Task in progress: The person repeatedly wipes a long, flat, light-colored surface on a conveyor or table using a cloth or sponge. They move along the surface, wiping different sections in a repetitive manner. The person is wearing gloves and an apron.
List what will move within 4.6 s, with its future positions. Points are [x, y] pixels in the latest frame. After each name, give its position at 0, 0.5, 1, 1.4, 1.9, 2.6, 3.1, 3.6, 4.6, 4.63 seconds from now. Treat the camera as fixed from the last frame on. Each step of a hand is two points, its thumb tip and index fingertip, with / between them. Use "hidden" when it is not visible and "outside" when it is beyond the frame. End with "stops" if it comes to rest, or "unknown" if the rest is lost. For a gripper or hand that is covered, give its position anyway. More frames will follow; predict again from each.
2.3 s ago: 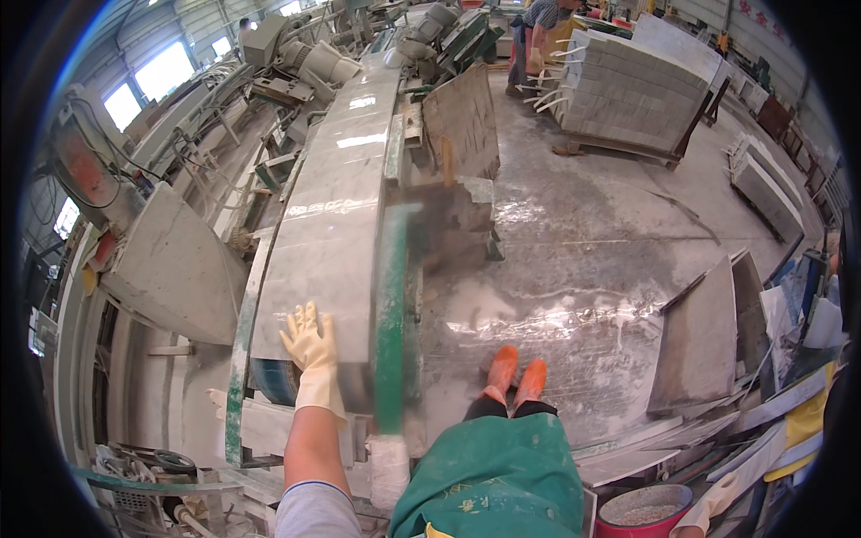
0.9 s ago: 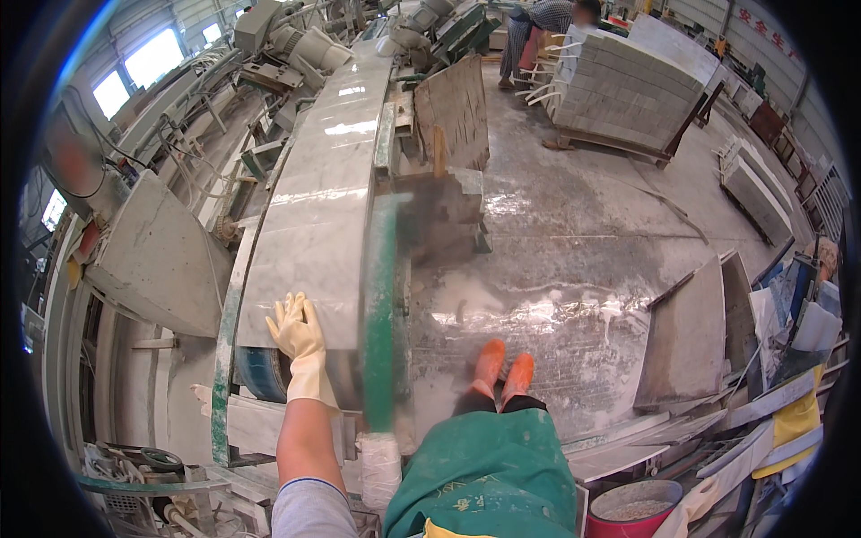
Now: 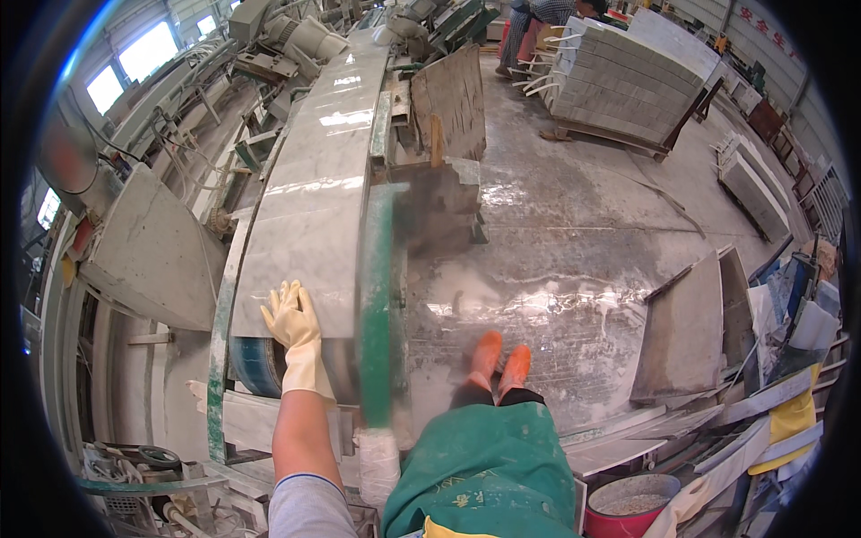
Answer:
light grey marble tile: [293, 316] [294, 314] [295, 311] [298, 307] [287, 307] [293, 288] stops
light grey marble tile: [730, 460] [730, 460] [730, 460] [729, 465] [738, 448] [309, 348] [296, 348] [294, 336] stops
left hand: [302, 292]/[297, 284] [302, 290]/[297, 282] [305, 285]/[300, 278] [317, 285]/[305, 272] [341, 273]/[334, 257] [318, 354]/[317, 336] [297, 356]/[286, 352] [295, 345]/[284, 344] [288, 336]/[282, 339] [288, 336]/[282, 339]
right hand: [702, 479]/[709, 479] [698, 482]/[706, 481] [694, 483]/[703, 482] [692, 477]/[701, 484] [763, 434]/[747, 430] [389, 391]/[353, 354] [415, 348]/[405, 310] [571, 333]/[574, 309] [619, 365]/[622, 350] [619, 365]/[623, 350]

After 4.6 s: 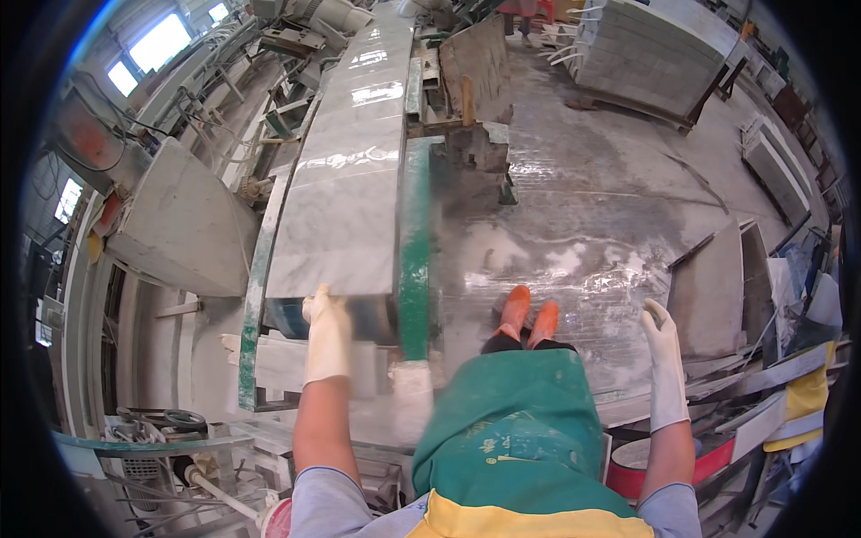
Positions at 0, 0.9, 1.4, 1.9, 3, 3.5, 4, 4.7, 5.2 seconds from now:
light grey marble tile: [330, 274] [331, 269] [336, 267] [332, 264] [334, 259] stops
grey-veined marble tile: hidden hidden hidden [756, 430] [756, 430] [756, 430] [750, 431] [750, 417] [694, 290]
left hand: [325, 282]/[318, 287] [326, 278]/[322, 282] [333, 285]/[335, 295] [352, 256]/[340, 245] [380, 241]/[373, 230] [378, 238]/[372, 227] [379, 235]/[374, 225] [381, 229]/[375, 218] [380, 226]/[376, 216]
right hand: [644, 315]/[647, 302] [658, 322]/[662, 311] [687, 340]/[691, 329] [729, 418]/[743, 418] [716, 430]/[734, 424] [713, 433]/[736, 425] [716, 438]/[740, 446] [742, 437]/[743, 438] [728, 293]/[709, 302]

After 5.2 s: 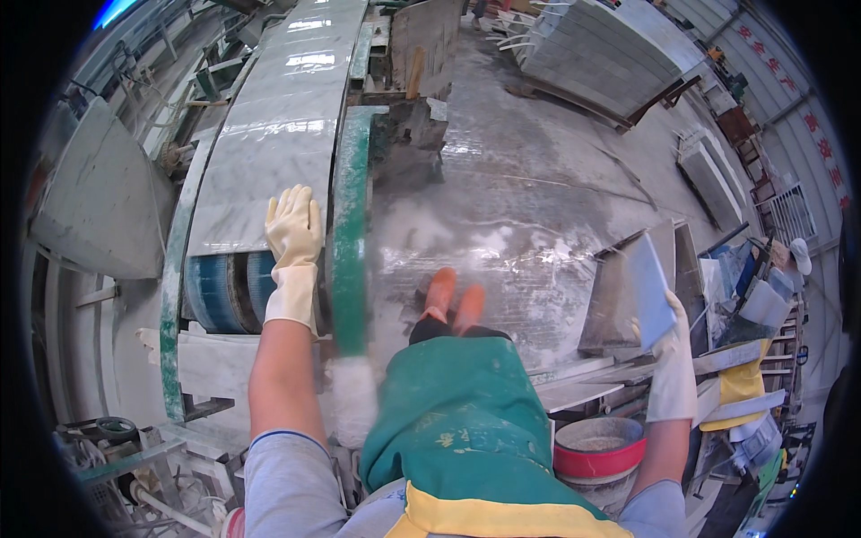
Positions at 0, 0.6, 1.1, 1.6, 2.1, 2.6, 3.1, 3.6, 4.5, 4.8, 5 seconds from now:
light grey marble tile: [258, 231] [259, 227] [262, 203] stops
grey-veined marble tile: [650, 289] [484, 173] [251, 229] [257, 273] [255, 264] [254, 260] [256, 255] [254, 258] [255, 254] stops
left hand: [311, 202]/[307, 190] [318, 194]/[313, 180] [240, 258]/[233, 244] [243, 289]/[220, 277] [247, 279]/[219, 273] [244, 271]/[219, 271] [235, 269]/[231, 267] [266, 268]/[246, 244] [304, 234]/[293, 216] stops
right hand: [669, 290]/[648, 296] [524, 242]/[523, 194] [326, 268]/[289, 241] [367, 268]/[351, 216] [608, 272]/[614, 251] [614, 314]/[622, 299] [625, 344]/[630, 332] [677, 393]/[686, 392] [674, 411]/[680, 415] unknown

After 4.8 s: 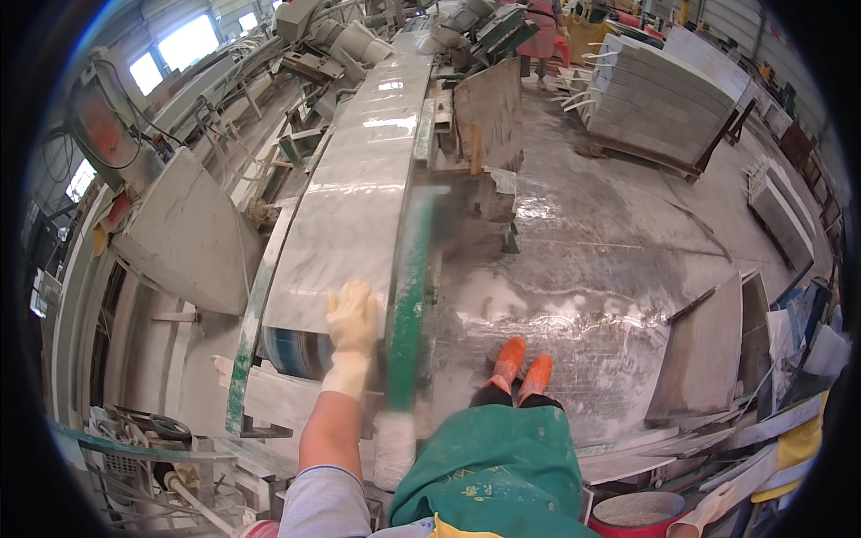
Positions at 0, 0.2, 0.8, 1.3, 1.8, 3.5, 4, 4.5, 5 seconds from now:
grey-veined marble tile: [326, 312] [327, 310] [328, 308] [330, 305] [332, 304] [331, 296] [333, 294] [337, 288] [335, 276]
pale marble tile: hidden hidden [735, 486] [735, 486] [735, 486] [735, 486] [732, 492] [743, 481] [517, 283]
left hand: [370, 298]/[366, 286] [373, 298]/[367, 285] [372, 293]/[368, 282] [373, 290]/[366, 278] [373, 288]/[367, 274] [374, 279]/[370, 267] [377, 276]/[372, 262] [379, 269]/[377, 257] [459, 307]/[470, 296]

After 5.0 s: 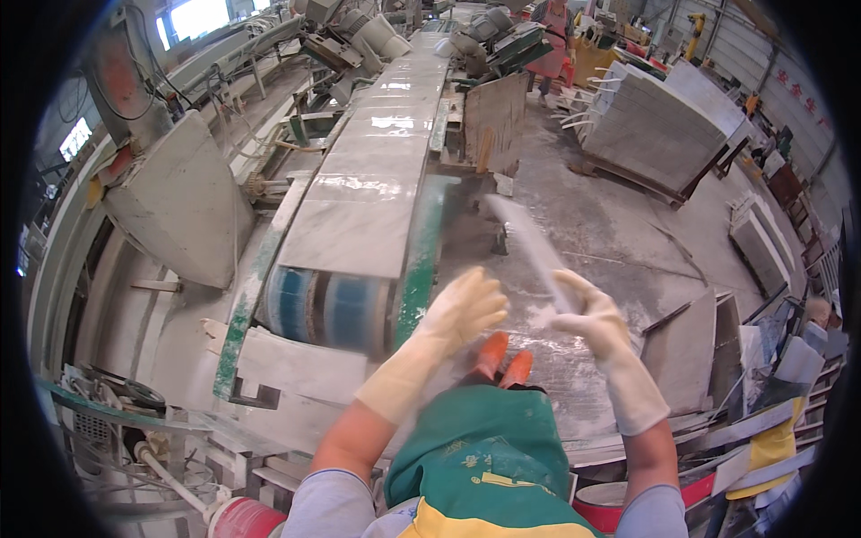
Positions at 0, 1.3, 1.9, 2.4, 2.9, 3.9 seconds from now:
pale marble tile: [533, 253] [330, 289] [332, 287] [337, 283] [340, 280] [341, 275]
left hand: [473, 277]/[479, 272] [326, 292]/[318, 287] [327, 295]/[333, 305] [333, 287]/[323, 279] [367, 279]/[365, 261] [366, 271]/[365, 259]
right hand: [560, 326]/[561, 276] [616, 372]/[622, 354] [616, 375]/[621, 358] [669, 402]/[678, 392] [697, 483]/[707, 486] [703, 479]/[709, 485]

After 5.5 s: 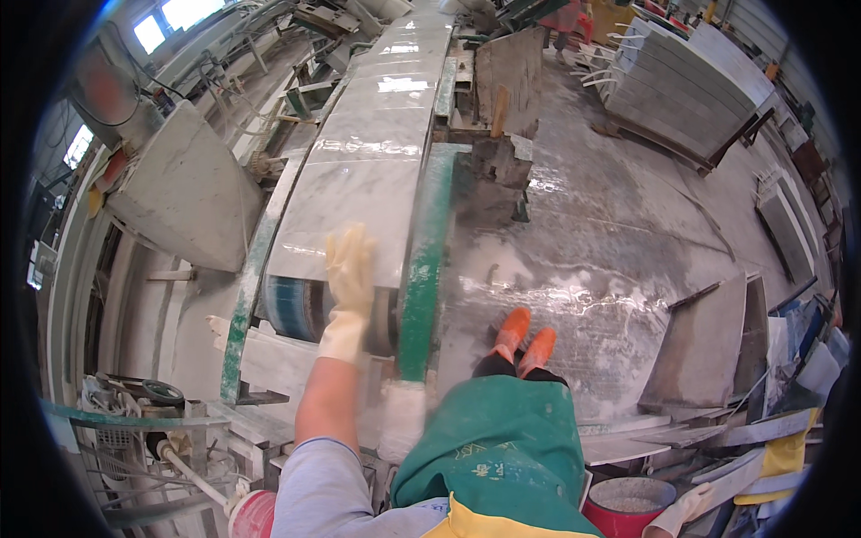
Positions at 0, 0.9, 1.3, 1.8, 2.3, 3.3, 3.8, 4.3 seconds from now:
pale marble tile: [335, 264] [338, 257] [341, 255] [342, 248] [341, 237] stops
pale marble tile: [727, 484] [727, 484] [727, 485] [726, 482] [588, 237] [331, 284] stops
left hand: [365, 251]/[360, 231] [379, 250]/[378, 229] [373, 244]/[377, 224] [354, 234]/[341, 215] [504, 278]/[513, 269] [330, 292]/[320, 281] [330, 290]/[335, 297] [352, 274]/[336, 250]
right hand: [708, 484]/[712, 488] [697, 485]/[708, 490] [688, 488]/[706, 499] [745, 476]/[732, 483] [614, 334]/[624, 276] [649, 337]/[656, 317] [648, 376]/[657, 361] [725, 450]/[734, 450]

